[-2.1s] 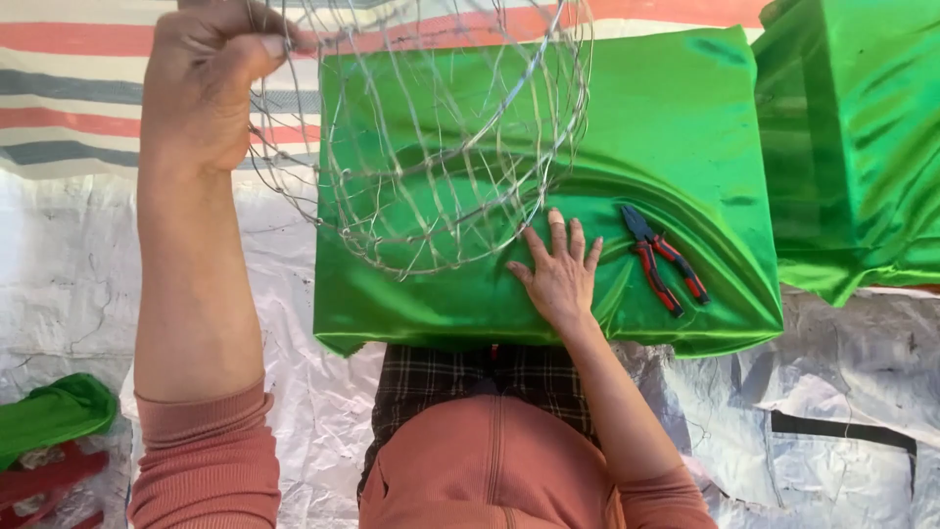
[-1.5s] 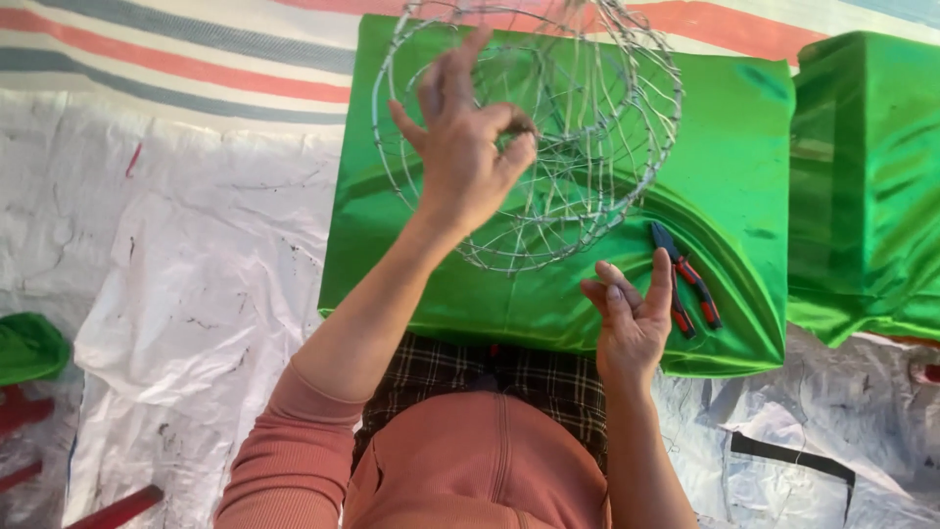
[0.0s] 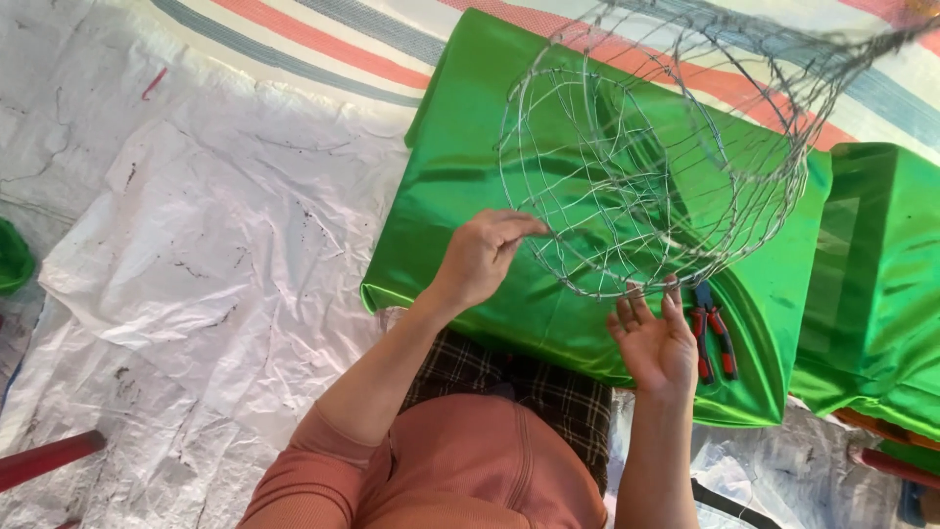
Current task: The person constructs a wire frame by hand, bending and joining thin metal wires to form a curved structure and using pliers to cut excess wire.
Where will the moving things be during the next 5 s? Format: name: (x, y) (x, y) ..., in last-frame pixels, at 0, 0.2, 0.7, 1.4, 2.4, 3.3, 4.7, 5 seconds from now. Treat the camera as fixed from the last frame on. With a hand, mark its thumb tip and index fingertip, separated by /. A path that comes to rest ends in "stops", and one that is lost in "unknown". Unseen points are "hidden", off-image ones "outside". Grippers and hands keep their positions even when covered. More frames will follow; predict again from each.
silver wire mesh basket frame: (664, 150) (642, 160) (636, 167) (676, 154) (642, 197) (633, 204) (625, 198) (629, 194)
left hand: (521, 239)/(545, 232) (472, 239)/(486, 221) (480, 176)/(484, 153) (548, 184)/(541, 129) (529, 276)/(515, 230) (479, 269)/(460, 223) (526, 317)/(495, 263) (523, 314)/(503, 265)
right hand: (667, 304)/(671, 279) (652, 306)/(663, 286) (658, 311)/(673, 288) (686, 299)/(702, 272) (696, 315)/(714, 288) (687, 305)/(725, 271) (536, 335)/(526, 313) (541, 316)/(520, 298)

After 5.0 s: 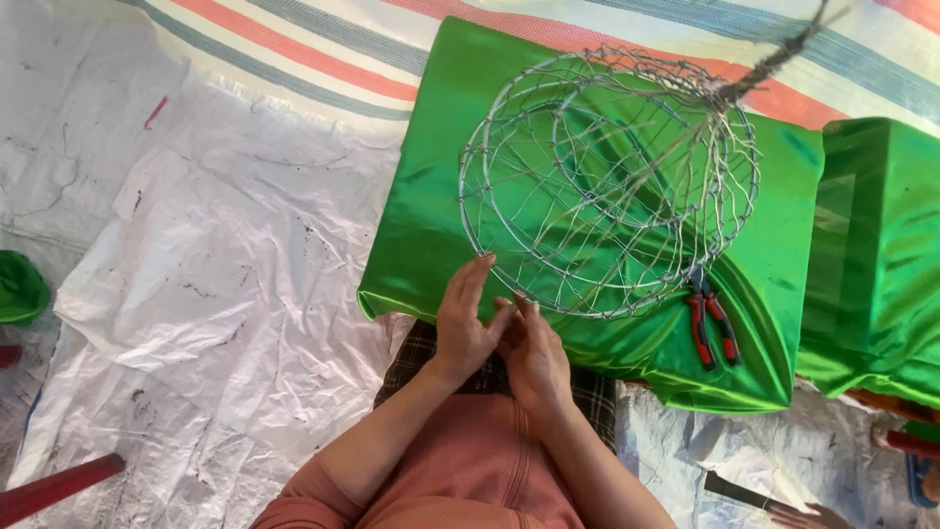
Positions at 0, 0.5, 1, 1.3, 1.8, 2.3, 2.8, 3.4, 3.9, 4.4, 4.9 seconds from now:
silver wire mesh basket frame: (611, 179) (612, 177) (614, 174) (612, 176) (626, 169) (629, 161) (634, 164) (615, 169) (612, 163) (627, 165) (621, 162)
left hand: (517, 306)/(493, 258) (538, 339)/(537, 306) (525, 328)/(522, 295) (545, 339)/(536, 287) (545, 299)/(551, 294) (559, 317)/(564, 280) (573, 334)/(588, 301) (547, 348)/(558, 282) (508, 311)/(506, 276) (529, 326)/(543, 277) (538, 318)/(557, 270)
right hand: (534, 306)/(513, 291) (604, 319)/(615, 310) (588, 307)/(604, 301) (582, 309)/(599, 306) (581, 334)/(573, 327) (575, 297)/(574, 311) (583, 296)/(582, 314) (555, 293)/(556, 305) (557, 291)/(556, 294) (566, 293)/(569, 301) (561, 298)/(562, 304)

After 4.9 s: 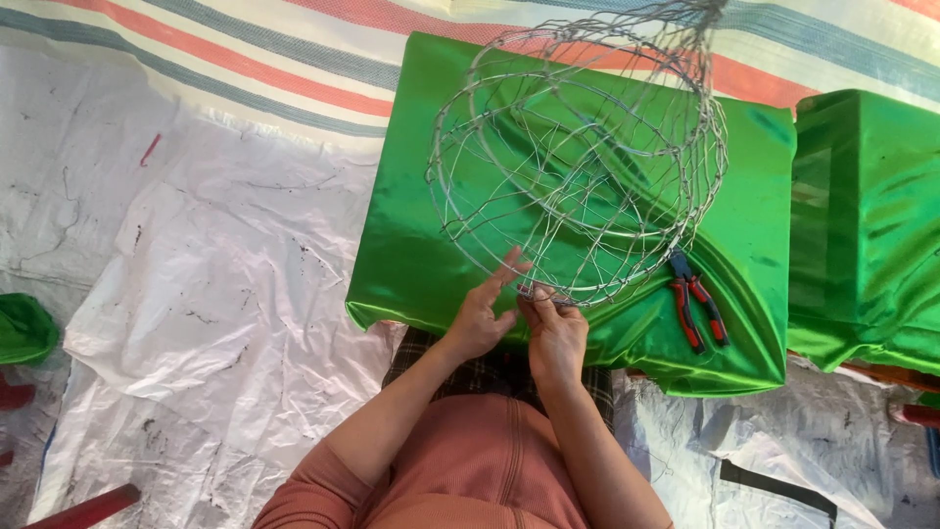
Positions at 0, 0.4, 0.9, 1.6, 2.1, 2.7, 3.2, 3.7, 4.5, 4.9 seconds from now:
silver wire mesh basket frame: (582, 153) (583, 155) (584, 158) (583, 169) (583, 164) (566, 173) (568, 173) (572, 168) (568, 177) (573, 176)
left hand: (516, 312)/(528, 263) (520, 315)/(536, 262) (529, 328)/(524, 266) (512, 313)/(500, 270) (484, 300)/(479, 275) (501, 311)/(504, 276) (503, 306)/(514, 282) (508, 299)/(522, 278) (450, 283)/(441, 258) (466, 261)/(468, 258)
right hand: (539, 291)/(541, 296) (539, 289)/(539, 290) (537, 287)/(536, 286) (534, 291)/(534, 300) (545, 294)/(546, 300) (523, 319)/(526, 305) (537, 300)/(518, 307) (528, 294)/(522, 298) (521, 345)/(521, 341) (523, 328)/(523, 319)

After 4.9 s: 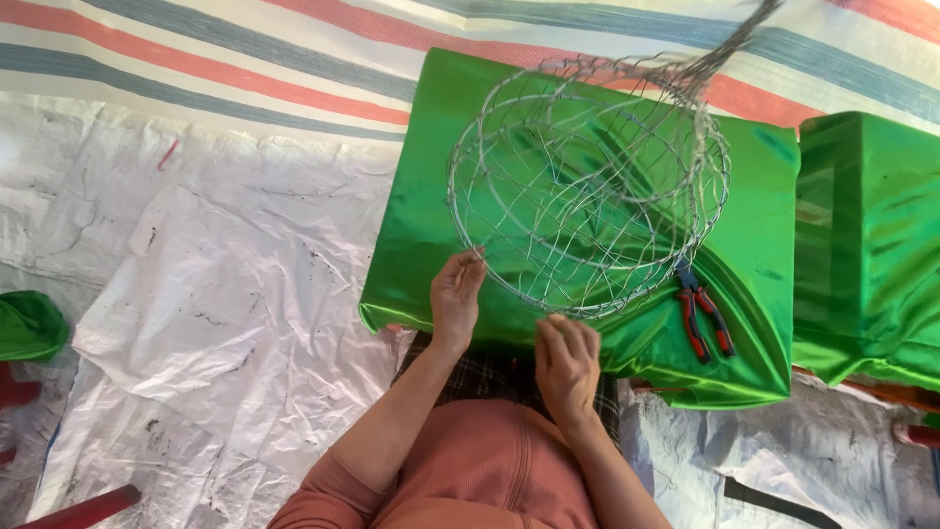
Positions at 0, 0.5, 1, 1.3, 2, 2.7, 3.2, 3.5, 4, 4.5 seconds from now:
silver wire mesh basket frame: (590, 182) (601, 174) (607, 169) (602, 172) (591, 187) (593, 184) (593, 183) (595, 182) (601, 172) (603, 172)
left hand: (484, 263)/(485, 261) (499, 263)/(496, 263) (525, 310)/(534, 275) (513, 299)/(516, 265) (497, 294)/(504, 267) (520, 316)/(533, 280) (527, 326)/(522, 294) (534, 341)/(531, 292) (499, 285)/(496, 239) (509, 313)/(512, 266)
right hand: (539, 330)/(539, 321) (546, 305)/(549, 298) (559, 301)/(554, 303) (555, 303)/(553, 306) (543, 327)/(543, 311) (539, 302)/(538, 315) (543, 305)/(535, 309) (544, 306)/(542, 308) (556, 293)/(549, 301) (553, 292)/(550, 295)

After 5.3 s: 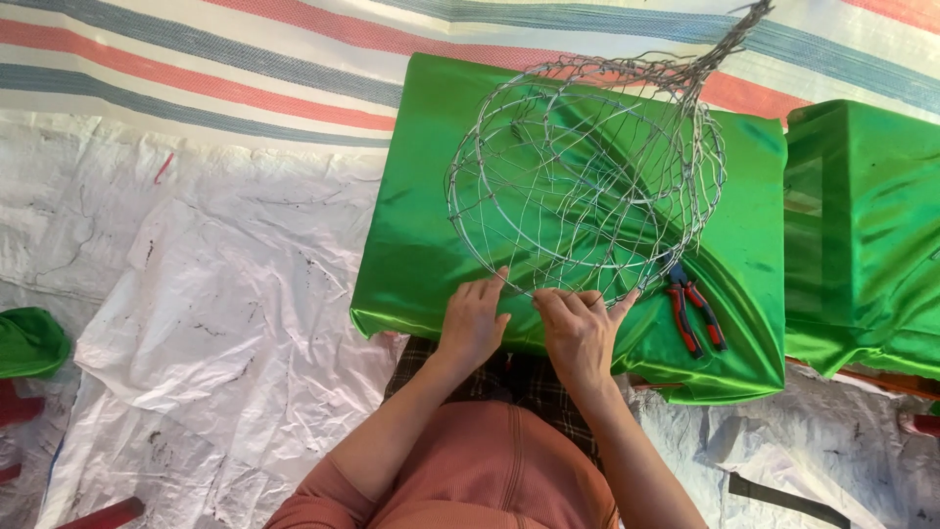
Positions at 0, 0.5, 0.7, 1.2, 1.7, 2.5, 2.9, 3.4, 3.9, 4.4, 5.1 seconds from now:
left hand: (504, 318)/(504, 269) (522, 302)/(517, 285) (525, 300)/(526, 297) (527, 298)/(530, 287) (526, 304)/(534, 296) (536, 298)/(533, 304) (528, 311)/(535, 308) (534, 305)/(534, 288) (612, 214)/(622, 179) (615, 206)/(617, 184) (571, 239)/(574, 227)
right hand: (545, 297)/(538, 304) (521, 312)/(528, 303) (524, 299)/(533, 311) (533, 312)/(542, 289) (540, 313)/(545, 285) (530, 294)/(559, 276) (550, 283)/(558, 268) (566, 297)/(579, 292) (583, 259)/(602, 241) (594, 259)/(608, 228) (663, 245)/(663, 235)

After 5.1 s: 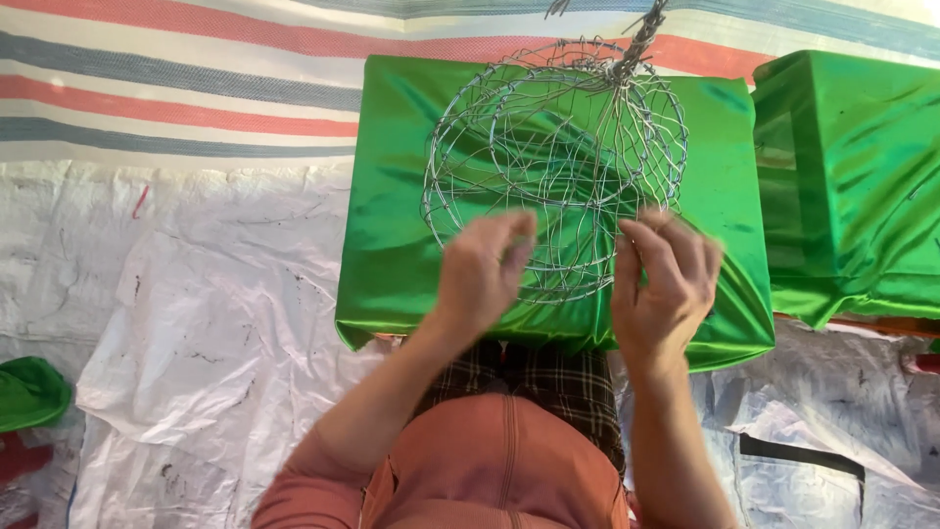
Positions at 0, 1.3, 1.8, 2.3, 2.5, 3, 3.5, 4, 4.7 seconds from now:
left hand: (532, 236)/(534, 223) (547, 257)/(541, 265) (517, 242)/(532, 223) (469, 318)/(468, 288) (489, 315)/(493, 297) (515, 305)/(510, 296) (519, 297)/(524, 284) (561, 274)/(563, 269) (576, 278)/(577, 258)
right hand: (621, 232)/(620, 222) (571, 210)/(559, 226) (602, 257)/(608, 239) (537, 339)/(532, 337) (521, 340)/(521, 322) (530, 309)/(529, 301) (551, 297)/(544, 294) (570, 311)/(568, 306) (561, 283)/(609, 271)

